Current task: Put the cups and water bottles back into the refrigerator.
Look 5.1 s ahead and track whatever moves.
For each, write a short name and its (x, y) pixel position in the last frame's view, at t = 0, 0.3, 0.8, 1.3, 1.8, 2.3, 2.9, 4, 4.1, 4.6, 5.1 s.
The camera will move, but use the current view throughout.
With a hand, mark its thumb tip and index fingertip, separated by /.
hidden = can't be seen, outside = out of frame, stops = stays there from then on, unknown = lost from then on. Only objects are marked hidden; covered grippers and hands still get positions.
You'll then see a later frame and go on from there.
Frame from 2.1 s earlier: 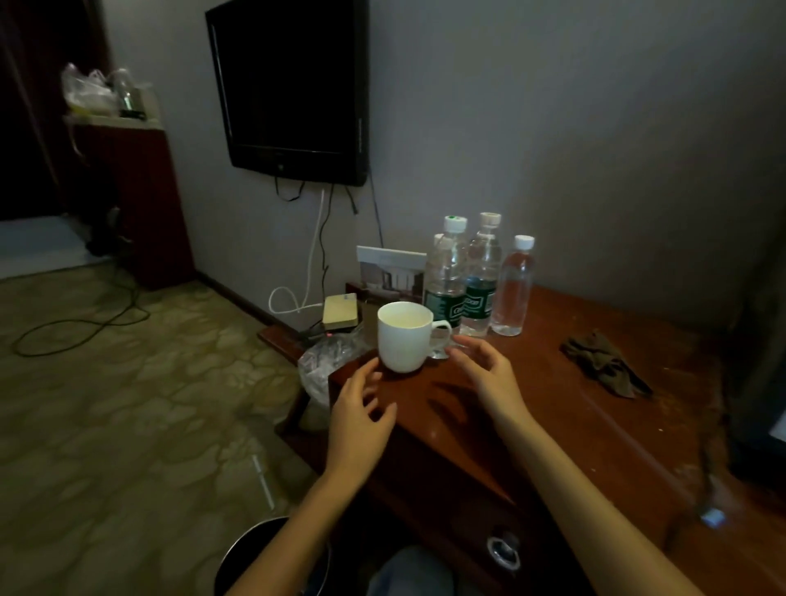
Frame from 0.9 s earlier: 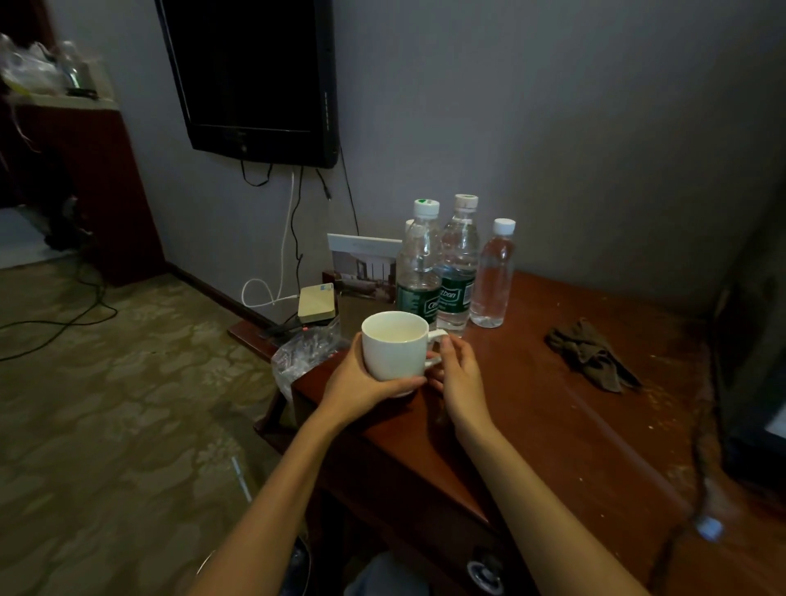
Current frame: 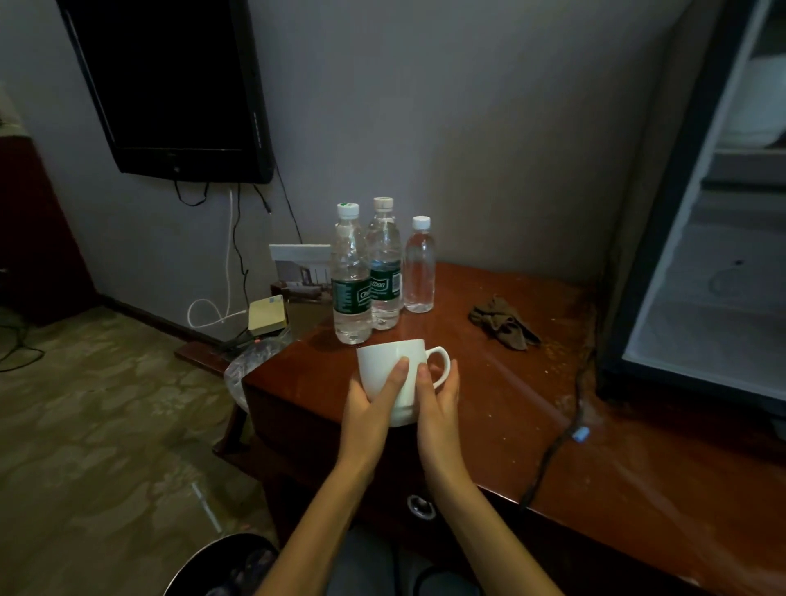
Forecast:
white ceramic mug: (394, 379) (445, 362) (648, 237) outside outside outside outside outside stops
left hand: (414, 367)/(392, 360) (451, 349)/(451, 350) (611, 230)/(628, 245) outside outside outside outside outside outside outside (448, 350)/(461, 320)
right hand: (417, 363)/(447, 349) (449, 351)/(505, 326) (636, 235)/(743, 191) outside outside outside outside outside outside outside (517, 262)/(521, 244)

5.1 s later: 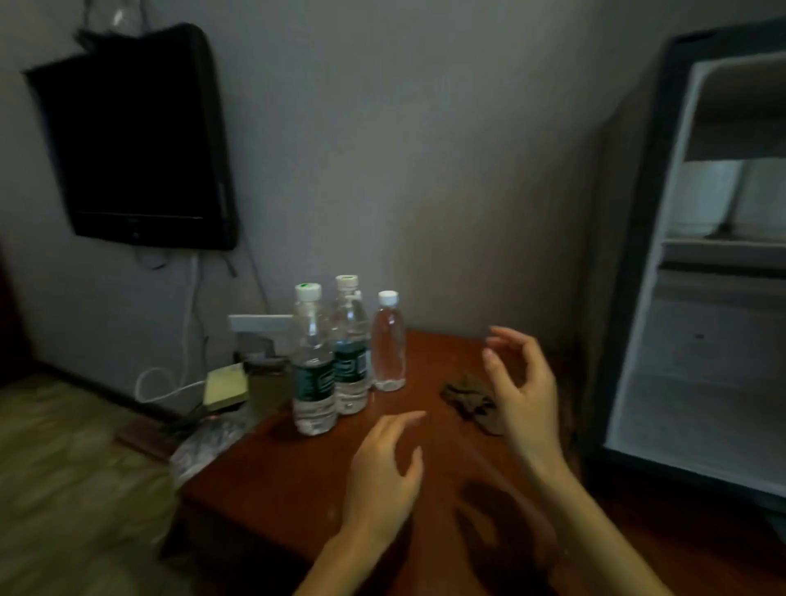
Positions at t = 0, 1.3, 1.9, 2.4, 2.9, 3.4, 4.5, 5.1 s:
green-label water bottle: (313, 362) (337, 393) (511, 399) (697, 377) (666, 366) (662, 347) (663, 323) (663, 323)
left hand: (418, 448)/(430, 413) (354, 459)/(335, 410) (524, 485)/(503, 424) (695, 468)/(661, 390) (694, 528)/(655, 416) (710, 493)/(646, 395) (476, 452)/(494, 433) (339, 421)/(325, 385)
right hand: (486, 352)/(489, 332) (320, 427)/(339, 385) (494, 441)/(514, 390) (671, 410)/(693, 374) (645, 390)/(663, 361) (648, 385)/(663, 355) (616, 371)/(610, 369) (320, 382)/(365, 358)

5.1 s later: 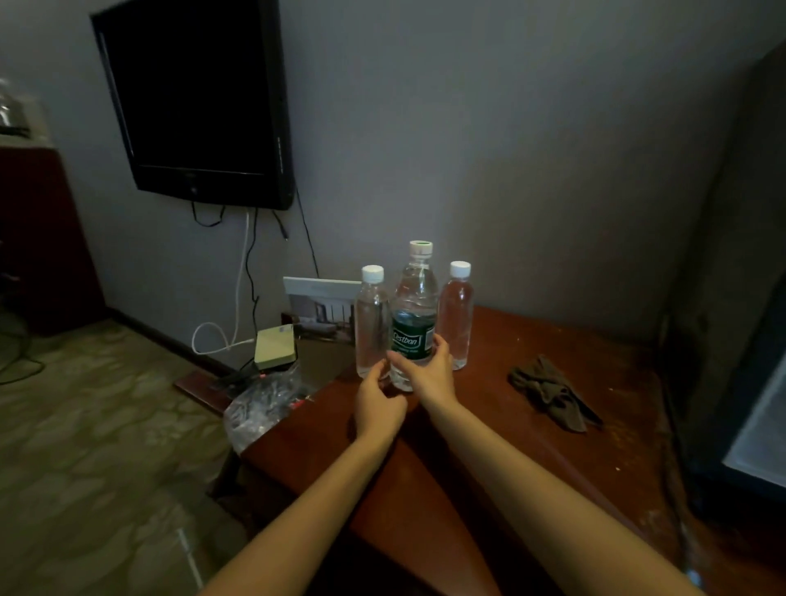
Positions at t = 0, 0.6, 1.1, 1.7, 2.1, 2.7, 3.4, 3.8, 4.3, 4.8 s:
green-label water bottle: (415, 320) (416, 324) (493, 347) outside outside outside outside stops
left hand: (401, 398)/(386, 358) (413, 386)/(394, 351) (484, 431)/(459, 374) outside/(757, 441) outside outside outside outside (515, 432)/(542, 412) (380, 379)/(326, 340)
right hand: (385, 355)/(430, 333) (393, 362)/(421, 343) (462, 390)/(487, 364) outside outside outside outside outside (735, 334)/(733, 320) (400, 356)/(403, 340)

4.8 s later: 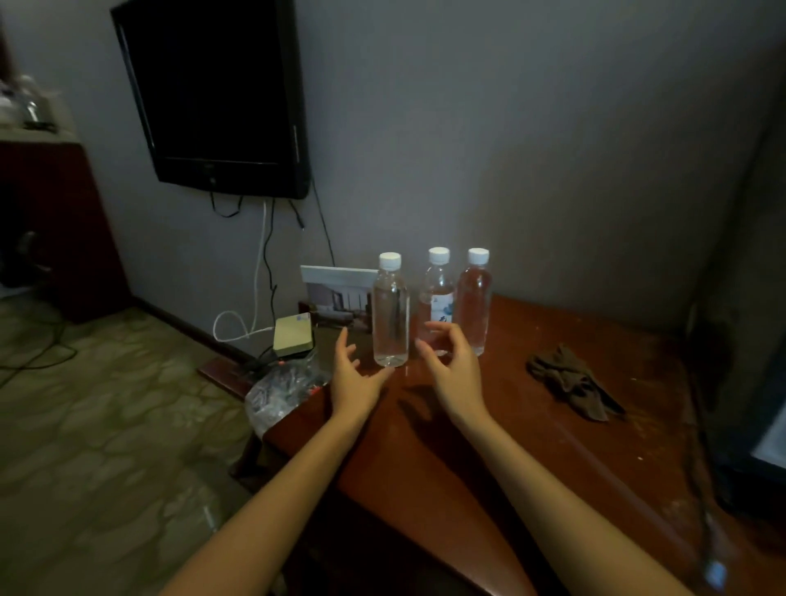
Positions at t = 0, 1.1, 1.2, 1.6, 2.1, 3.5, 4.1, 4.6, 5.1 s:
small clear water bottle: (391, 312) (474, 364) (504, 375) outside outside outside outside stops
small clear water bottle: (473, 302) (473, 302) (473, 302) (473, 302) (473, 302) (473, 302) (473, 302) (472, 304) (474, 339)
left hand: (397, 366)/(343, 327) (475, 421)/(464, 367) (499, 442)/(496, 380) (779, 482)/(749, 379) outside outside (474, 419)/(485, 396) (455, 406)/(438, 365) (470, 413)/(435, 359)
right hand: (418, 343)/(420, 327) (452, 393)/(470, 365) (484, 407)/(498, 380) (751, 435)/(769, 398) outside outside (547, 370)/(550, 356) (454, 330)/(489, 306) (461, 372)/(473, 352)

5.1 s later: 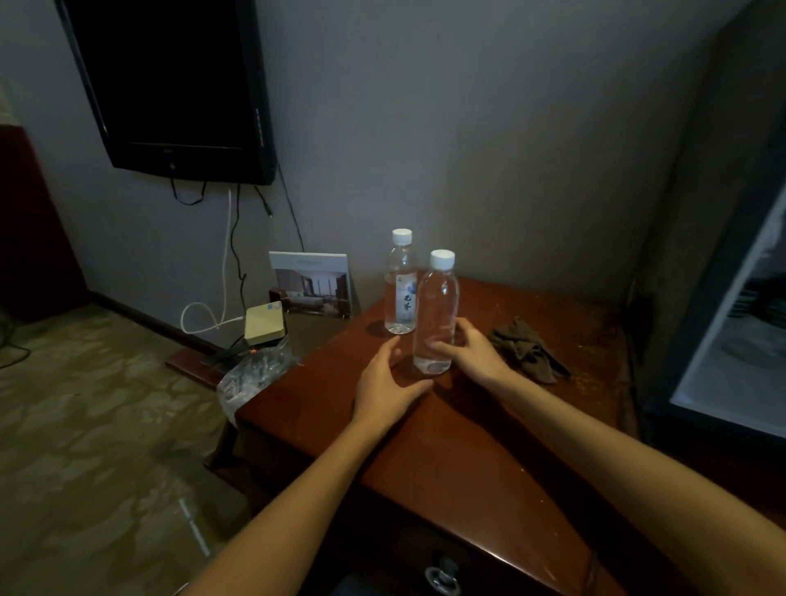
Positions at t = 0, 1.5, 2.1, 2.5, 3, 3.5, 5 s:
small clear water bottle: (436, 313) outside outside stops
small water bottle with pale blue label: (400, 283) (400, 283) (400, 283) (400, 283) (400, 283) (402, 283) outside
left hand: (433, 382)/(400, 334) (773, 451)/outside (770, 448)/outside (756, 454)/outside (449, 380)/(456, 356) (399, 359)/(375, 326) outside
right hand: (424, 344)/(436, 327) outside outside outside (512, 340)/(514, 340) (381, 299)/(421, 279) outside

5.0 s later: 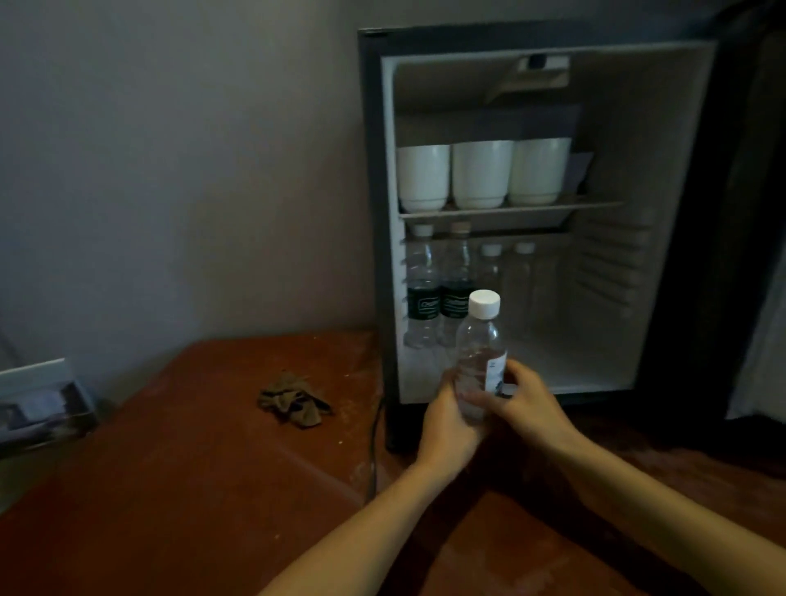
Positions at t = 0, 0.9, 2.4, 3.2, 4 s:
small water bottle with pale blue label: (480, 356) (560, 301) (550, 290) stops
mini refrigerator door: (752, 246) (752, 246) (752, 246) outside outside
left hand: (498, 415)/(483, 371) (493, 395)/(484, 367) (485, 393)/(478, 366) (677, 490)/(694, 445) outside
right hand: (459, 398)/(471, 367) (546, 314)/(571, 304) (583, 342)/(574, 324) outside outside

